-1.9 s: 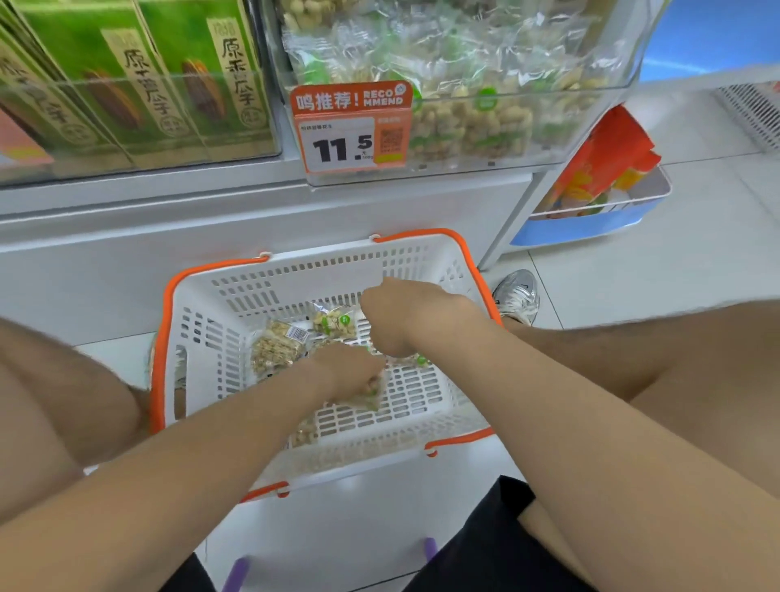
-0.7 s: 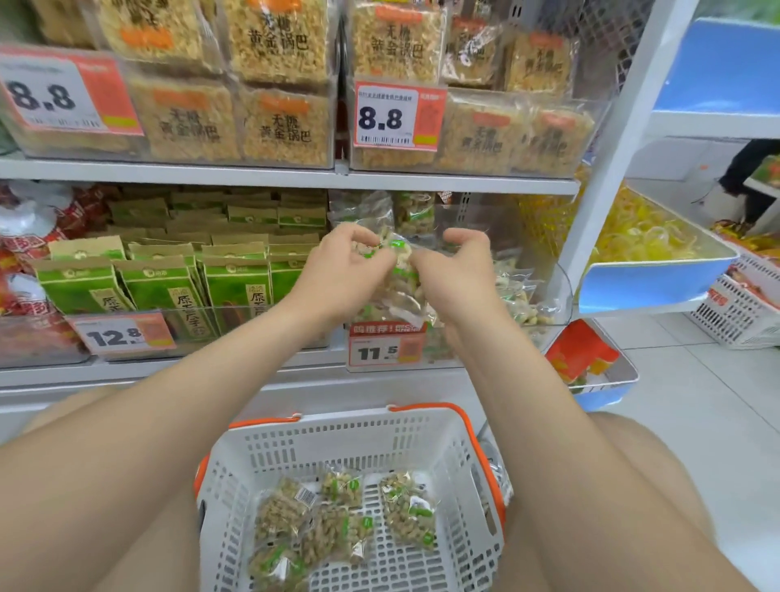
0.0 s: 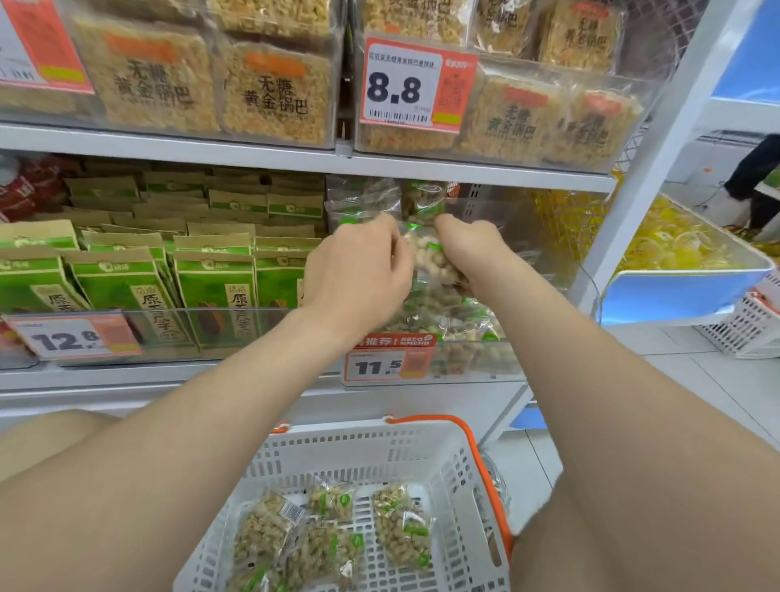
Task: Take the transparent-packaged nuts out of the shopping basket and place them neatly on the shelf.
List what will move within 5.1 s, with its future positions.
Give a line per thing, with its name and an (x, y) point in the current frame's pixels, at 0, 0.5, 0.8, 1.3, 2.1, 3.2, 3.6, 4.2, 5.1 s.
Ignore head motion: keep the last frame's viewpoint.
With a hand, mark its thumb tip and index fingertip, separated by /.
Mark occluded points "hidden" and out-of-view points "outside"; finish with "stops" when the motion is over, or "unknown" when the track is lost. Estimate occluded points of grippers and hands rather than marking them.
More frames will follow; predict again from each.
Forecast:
clear nut packet with green label: (430, 256) (437, 223) (426, 216) (428, 211) stops
clear nut packet with green label: (267, 527) (267, 527) (267, 527) (267, 527) (267, 527) (249, 533) (250, 524) (251, 480) (257, 278)
left hand: (403, 235)/(396, 256) (409, 276)/(401, 283) (409, 280)/(399, 286) (409, 283)/(399, 288) (341, 281)/(335, 273) (213, 501)/(234, 491) (207, 505)/(228, 501) (205, 470)/(221, 460) (202, 258)/(221, 304)
right hand: (441, 217)/(443, 245) (465, 211)/(475, 207) (441, 207)/(447, 199) (465, 225)/(475, 207) (374, 267)/(371, 288) (289, 529)/(274, 529) (294, 559)/(261, 551) (267, 482)/(262, 456) (271, 259)/(282, 286)

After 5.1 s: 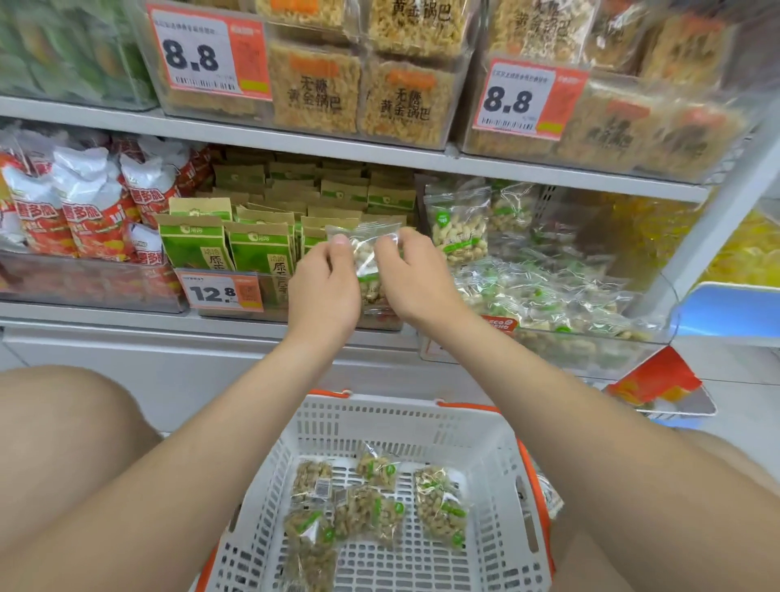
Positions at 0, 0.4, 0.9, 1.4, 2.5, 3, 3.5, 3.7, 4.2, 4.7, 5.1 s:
clear nut packet with green label: (368, 256) (391, 225) (440, 238) (516, 223) (508, 213) stops
clear nut packet with green label: (310, 571) (310, 571) (310, 571) (310, 571) (310, 571) (310, 571) outside outside outside (393, 515) (420, 431)
left hand: (335, 235)/(347, 273) (371, 219)/(381, 238) (411, 273)/(416, 198) (477, 282)/(488, 280) (427, 310)/(425, 310) (358, 467)/(355, 468) (315, 578)/(354, 562) outside/(332, 563) (315, 581)/(363, 558) (379, 490)/(393, 505) (402, 407)/(412, 417)
right hand: (385, 241)/(394, 264) (418, 207)/(420, 243) (454, 231)/(448, 240) (546, 226)/(571, 214) (475, 264)/(477, 257) (416, 457)/(417, 469) (416, 478)/(406, 483) (417, 480)/(409, 487) (418, 469)/(411, 477) (441, 454)/(436, 461) (441, 433)/(446, 428)

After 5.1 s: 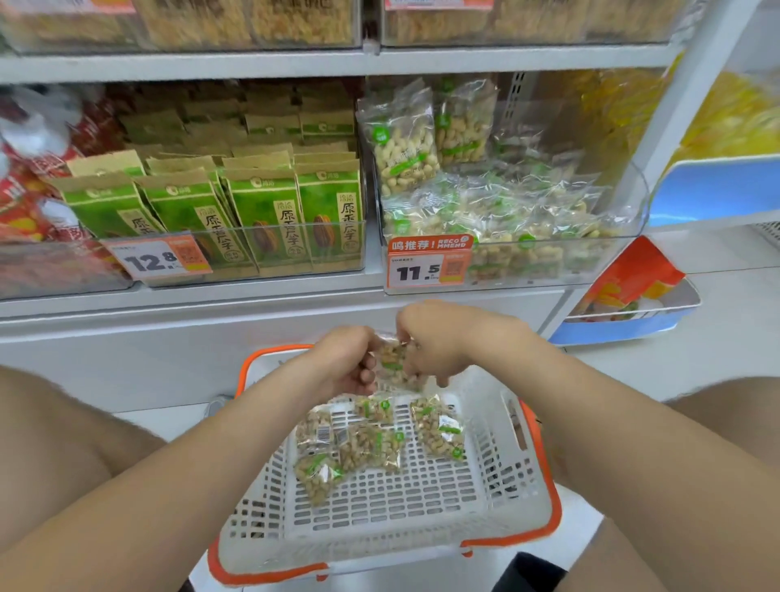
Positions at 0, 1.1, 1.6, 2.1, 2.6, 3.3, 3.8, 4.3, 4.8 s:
clear nut packet with green label: (392, 364) (449, 167) (481, 125) (465, 136) stops
clear nut packet with green label: (440, 433) (440, 433) (440, 433) (440, 433) (440, 433) (440, 433) (440, 433) (441, 430) (406, 436)
left hand: (374, 345)/(384, 352) (430, 163)/(428, 144) (431, 192)/(441, 156) (442, 212)/(449, 215) (444, 216)/(444, 210) (412, 351)/(396, 357) (406, 366)/(403, 371) (399, 376)/(395, 385) (376, 392)/(379, 381)
right hand: (411, 362)/(416, 357) (433, 190)/(459, 147) (513, 123)/(524, 100) (491, 135)/(512, 131) (483, 163)/(485, 147) (457, 375)/(465, 386) (460, 390)/(458, 394) (455, 428)/(453, 423) (408, 414)/(395, 405)

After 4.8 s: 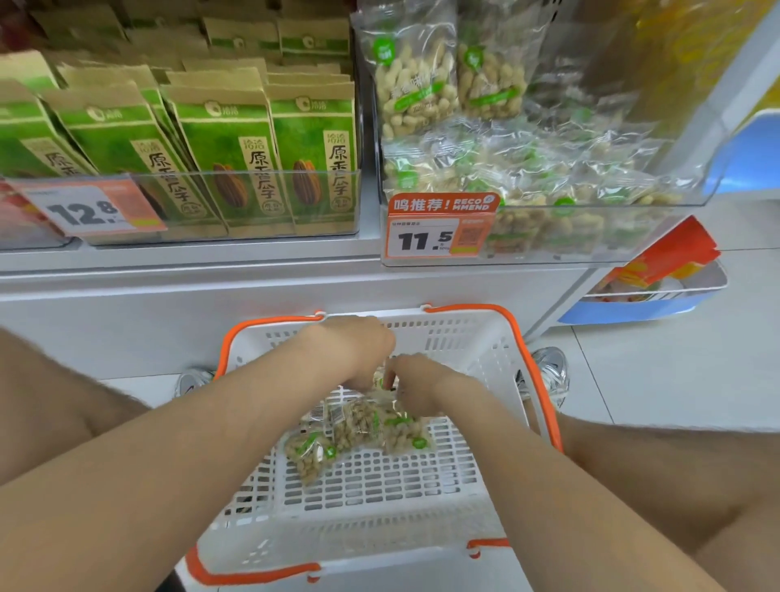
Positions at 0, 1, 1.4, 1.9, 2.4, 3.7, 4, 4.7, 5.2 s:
clear nut packet with green label: (401, 427) (479, 102) (552, 64) (594, 64) (576, 29) (557, 39) stops
clear nut packet with green label: (356, 422) (356, 422) (356, 422) (356, 422) (356, 422) (356, 422) (356, 422) (356, 422) (366, 447)
left hand: (368, 377)/(372, 364) (453, 95)/(417, 125) (574, 100)/(506, 137) (561, 149)/(541, 130) (559, 145)/(520, 136) (549, 192)/(519, 202) (469, 352)/(430, 351) (318, 460)/(349, 427) (341, 465)/(369, 427)
right hand: (404, 399)/(389, 387) (460, 23)/(472, 86) (521, 68)/(511, 94) (616, 41)/(610, 69) (592, 28)/(612, 5) (573, 90)/(558, 64) (505, 209)/(498, 214) (424, 400)/(426, 399) (417, 405)/(423, 411)

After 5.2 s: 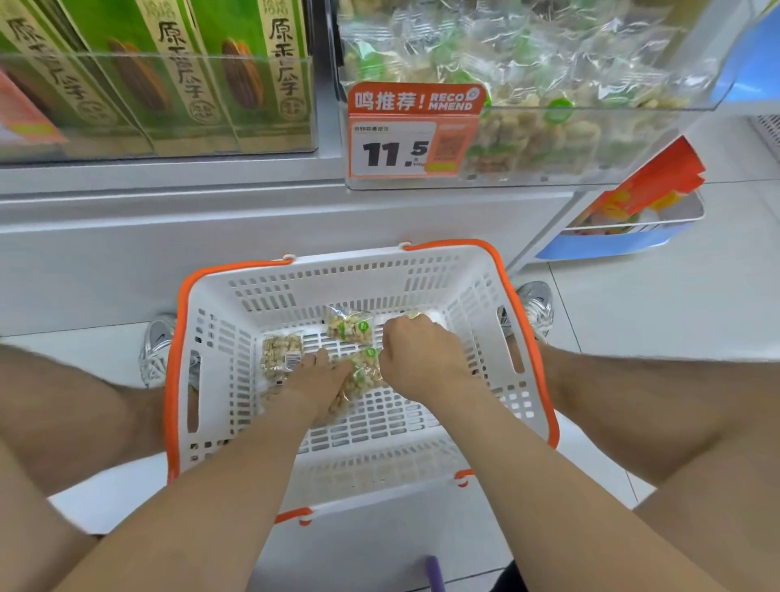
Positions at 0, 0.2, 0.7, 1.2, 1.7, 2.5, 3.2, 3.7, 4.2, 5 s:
clear nut packet with green label: (341, 388) (345, 390) (383, 322) (404, 173) outside outside outside stops
left hand: (317, 407)/(344, 368) (330, 415)/(341, 383) (391, 297)/(391, 316) outside/(405, 160) outside (544, 16)/(524, 45) outside/(503, 51) (451, 181)/(391, 183) (321, 342)/(303, 345) (290, 411)/(299, 402)
right hand: (391, 344)/(398, 350) (392, 342)/(394, 344) (440, 379)/(417, 306) (444, 222)/(459, 216) outside outside outside (513, 11)/(519, 68) (391, 311)/(386, 310) (372, 337)/(366, 341)

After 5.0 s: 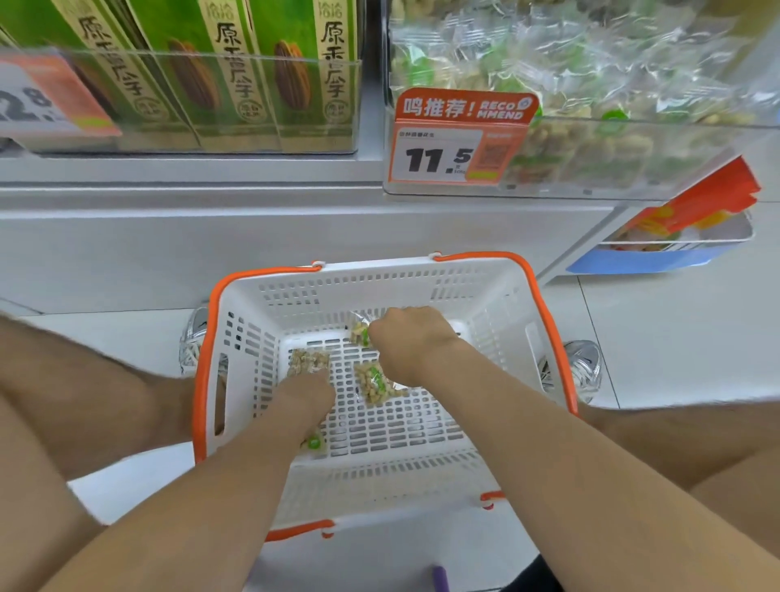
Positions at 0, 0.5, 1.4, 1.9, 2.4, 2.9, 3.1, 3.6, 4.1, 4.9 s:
clear nut packet with green label: (312, 439) (312, 441) (399, 384) (488, 286) outside outside outside outside stops
left hand: (309, 408)/(318, 399) (317, 434)/(314, 394) (400, 356)/(385, 351) (497, 240)/(456, 226) outside (633, 37)/(579, 73) (630, 49)/(574, 81) (605, 53)/(585, 28) (475, 251)/(420, 248) (307, 370)/(333, 359)
right hand: (396, 342)/(390, 345) (403, 362)/(396, 366) (432, 345)/(413, 318) (497, 282)/(506, 238) outside outside outside outside (543, 180)/(550, 214) (436, 344)/(426, 353)

